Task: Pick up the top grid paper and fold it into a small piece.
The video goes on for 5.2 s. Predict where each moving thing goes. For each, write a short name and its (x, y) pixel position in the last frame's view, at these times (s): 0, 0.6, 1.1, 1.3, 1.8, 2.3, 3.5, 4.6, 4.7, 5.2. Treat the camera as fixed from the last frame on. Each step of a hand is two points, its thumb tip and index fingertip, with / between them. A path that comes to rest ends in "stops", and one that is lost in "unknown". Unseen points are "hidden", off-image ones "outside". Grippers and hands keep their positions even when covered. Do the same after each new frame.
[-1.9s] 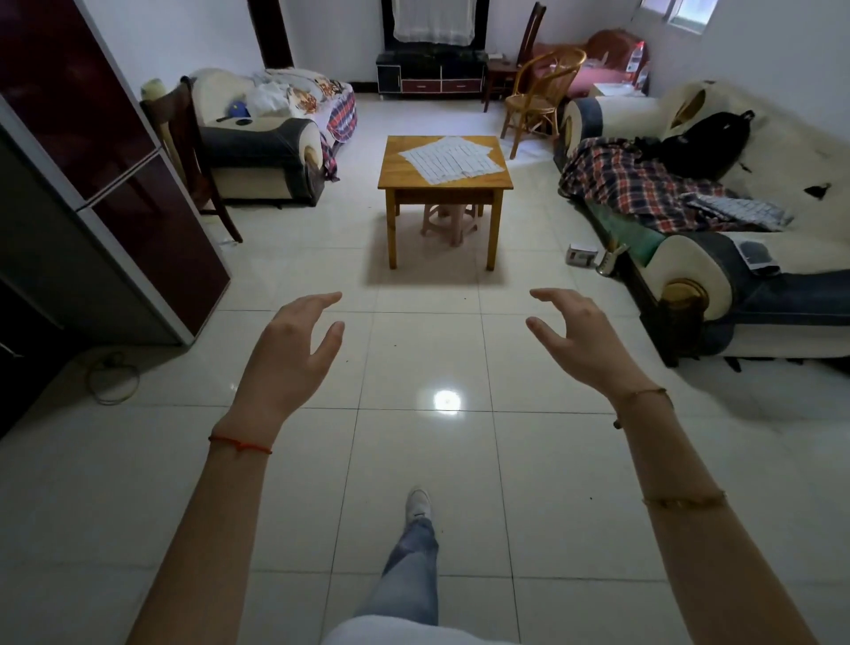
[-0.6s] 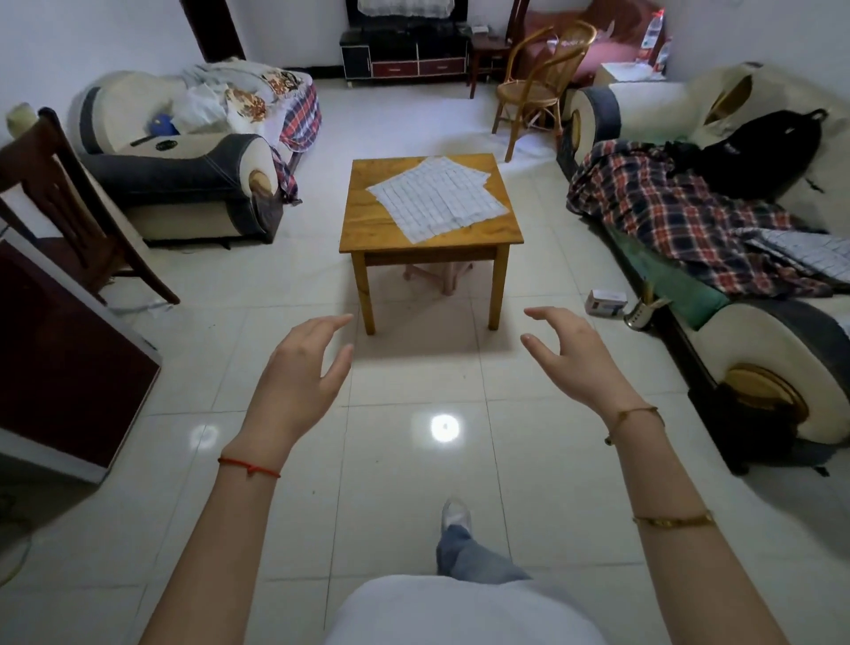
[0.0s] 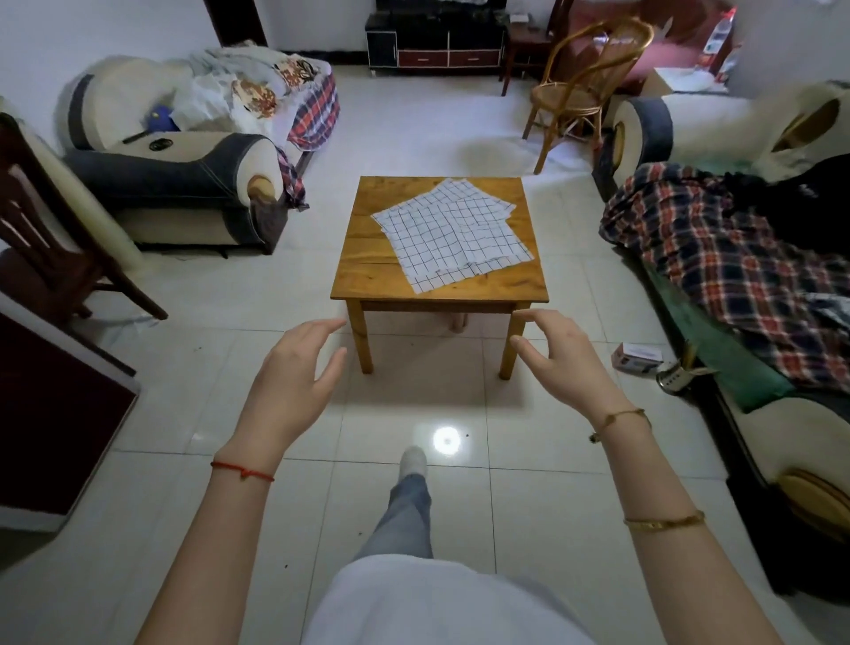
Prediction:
white grid paper: (449, 243) (449, 243) (449, 243) (449, 243) (449, 243) (449, 243) (450, 230) (446, 202) (444, 199) (439, 179)
left hand: (341, 349)/(342, 317) (376, 185)/(377, 168) (382, 157)/(383, 143) (382, 156)/(382, 144) (376, 172)/(380, 162) (373, 200)/(381, 194) (386, 225)/(394, 222) (399, 184)/(399, 187) (400, 177)/(398, 179) (393, 135)/(395, 136)
right hand: (513, 336)/(515, 310) (475, 188)/(478, 177) (463, 164)/(467, 156) (459, 164)/(461, 159) (430, 191)/(435, 189) (416, 235)/(422, 235) (426, 237)/(423, 238) (452, 184)/(454, 195) (457, 179)/(456, 190) (471, 146)/(469, 149)

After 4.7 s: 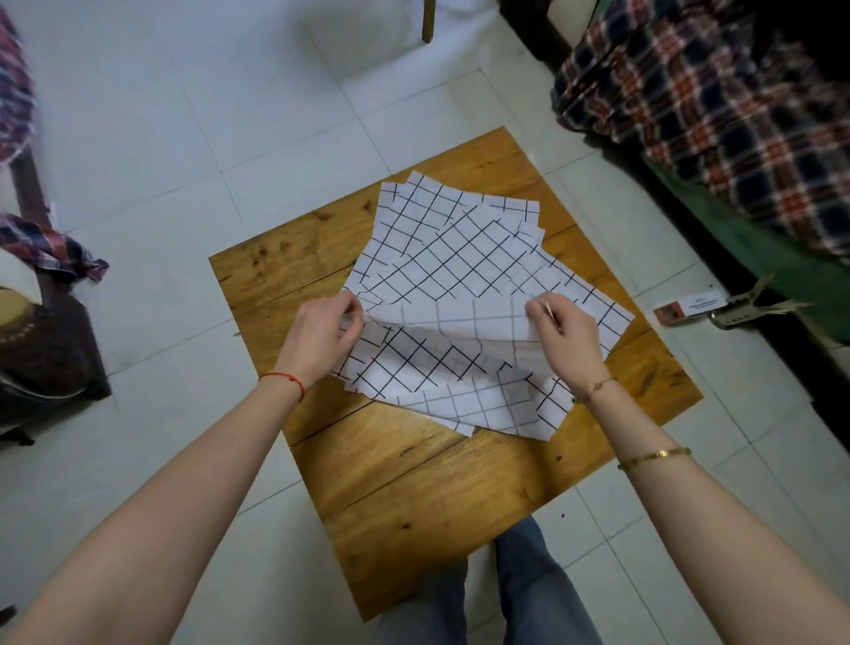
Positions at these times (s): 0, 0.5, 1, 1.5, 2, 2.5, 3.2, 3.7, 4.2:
white grid paper: (457, 291) (465, 295) (482, 265) (532, 250) (560, 272) (512, 292) (486, 323) (485, 331) (480, 347)
left hand: (361, 315)/(360, 319) (334, 287)/(339, 282) (333, 232)/(338, 229) (433, 257)/(411, 252) (489, 414)/(452, 358) (340, 235)/(338, 225) (342, 253)/(344, 247) (384, 343)/(388, 333) (442, 418)/(448, 414)
right hand: (531, 302)/(535, 326) (594, 252)/(587, 259) (713, 187)/(698, 200) outside outside (766, 58)/(753, 63) (584, 160)/(575, 161) (593, 229)/(581, 234) (583, 300)/(580, 314)

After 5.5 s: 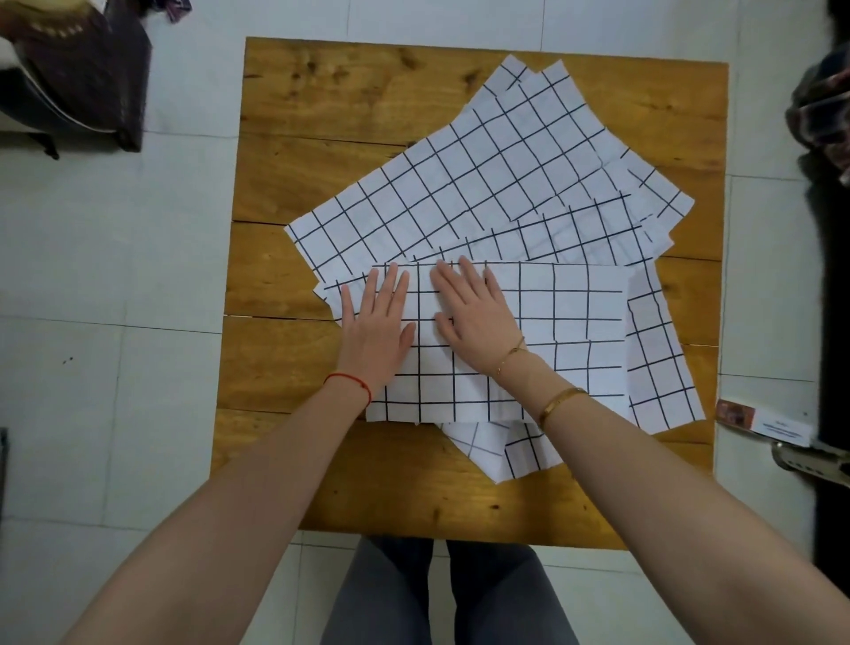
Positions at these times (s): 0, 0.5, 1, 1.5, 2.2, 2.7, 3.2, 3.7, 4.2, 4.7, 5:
white grid paper: (489, 343) (490, 344) (494, 345) (495, 344) (492, 347) (458, 341) (468, 337) (486, 336) (489, 338) (485, 336) (482, 335)
left hand: (411, 321)/(399, 276) (411, 324)/(398, 273) (412, 322)/(399, 271) (404, 323)/(382, 275) (381, 343)/(363, 344) (370, 325)/(353, 328) (450, 331)/(439, 328) (490, 360)/(493, 329) (428, 340)/(434, 288) (433, 324)/(431, 263) (434, 325)/(432, 264)
right hand: (439, 314)/(438, 273) (452, 309)/(455, 272) (590, 300)/(611, 266) (548, 321)/(562, 279) (500, 361)/(502, 315) (456, 363)/(459, 313) (450, 340)/(449, 303) (541, 317)/(553, 348) (526, 318)/(534, 292) (446, 304)/(446, 261) (494, 305)/(500, 264)

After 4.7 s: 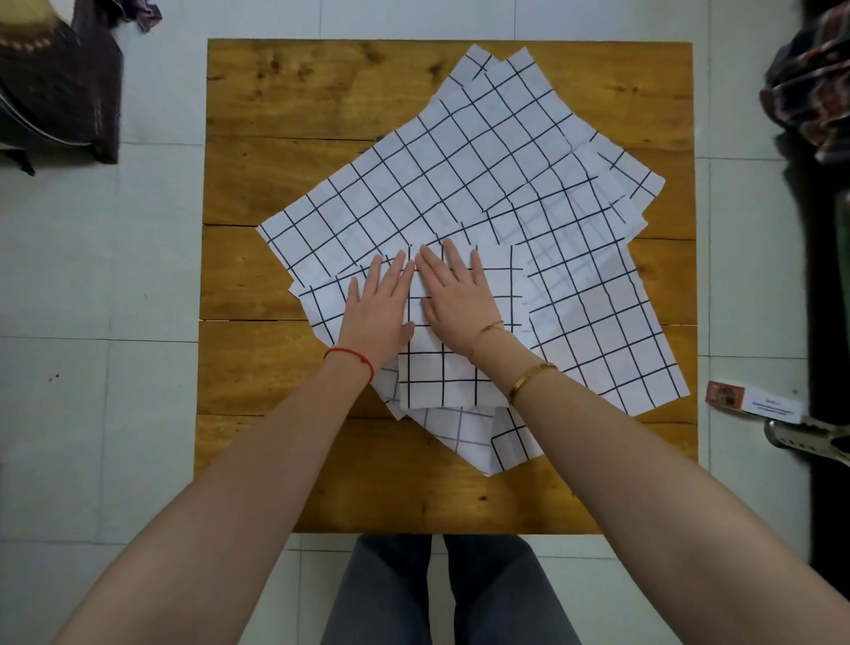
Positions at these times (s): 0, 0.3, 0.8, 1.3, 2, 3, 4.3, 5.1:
left hand: (411, 318)/(406, 256) (412, 319)/(407, 258) (413, 322)/(407, 260) (401, 370)/(403, 324) (395, 417)/(402, 394) (404, 329)/(382, 314) (408, 335)/(403, 290) (409, 349)/(413, 294)
right hand: (423, 297)/(421, 253) (471, 295)/(475, 254) (450, 301)/(446, 261) (431, 318)/(426, 270) (459, 301)/(459, 262) (521, 327)/(538, 318) (535, 301)/(532, 289) (509, 336)/(509, 302)

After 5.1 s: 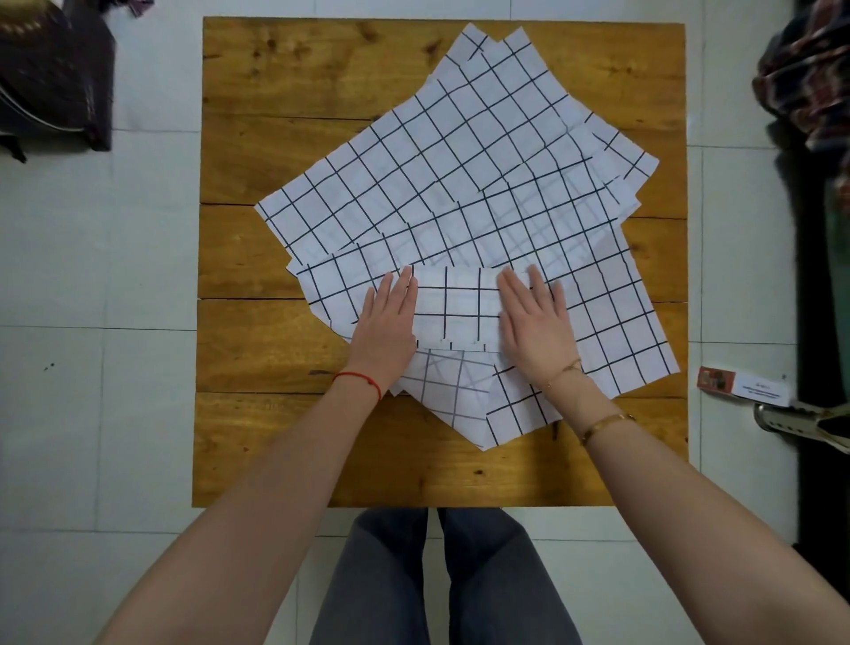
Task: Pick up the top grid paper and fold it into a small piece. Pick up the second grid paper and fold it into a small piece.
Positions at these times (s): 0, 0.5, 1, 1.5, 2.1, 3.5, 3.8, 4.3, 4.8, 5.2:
white grid paper: (460, 309) (462, 306) (462, 307) (462, 308) (459, 309) (311, 374) (258, 409) (247, 430) stops
left hand: (407, 326)/(410, 272) (400, 359)/(406, 317) (399, 377)/(403, 336) (396, 359)/(398, 334) (412, 329)/(400, 332) (275, 379)/(263, 360) (213, 417)/(210, 397) (189, 443)/(190, 420) (203, 433)/(214, 408) (297, 373)/(307, 345)
right hand: (505, 313)/(505, 279) (467, 343)/(463, 308) (469, 380)/(463, 344) (523, 328)/(519, 323) (476, 267)/(475, 261) (345, 378)/(354, 388) (287, 413)/(295, 425) (275, 431)/(283, 438) (322, 409)/(332, 413) (452, 368)/(459, 366)

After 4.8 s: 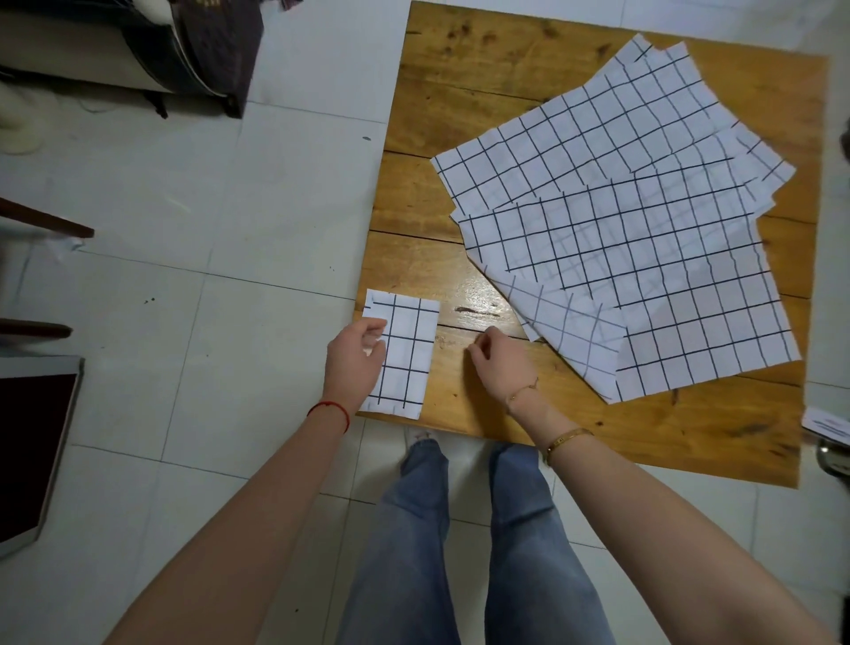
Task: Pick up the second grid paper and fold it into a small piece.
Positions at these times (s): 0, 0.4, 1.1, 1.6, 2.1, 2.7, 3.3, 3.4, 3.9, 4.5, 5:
white grid paper: (630, 270) (630, 270) (609, 283) (618, 276) (621, 281) (607, 289) (661, 262) (669, 267) (720, 255) (606, 242) (568, 244)
left hand: (374, 341)/(383, 323) (463, 302)/(473, 280) (494, 285)/(502, 270) (501, 286)/(509, 259) (515, 293)/(522, 260) (535, 258)/(526, 252) (634, 205)/(624, 192) (671, 207)/(654, 196) outside/(795, 134) (595, 33)/(583, 36) (531, 50)/(540, 45)
right hand: (474, 341)/(478, 347) (596, 322)/(599, 322) (621, 318)/(627, 317) (656, 301)/(659, 296) (670, 308)/(670, 308) (728, 288)/(731, 288) outside outside outside outside (806, 95)/(814, 89)

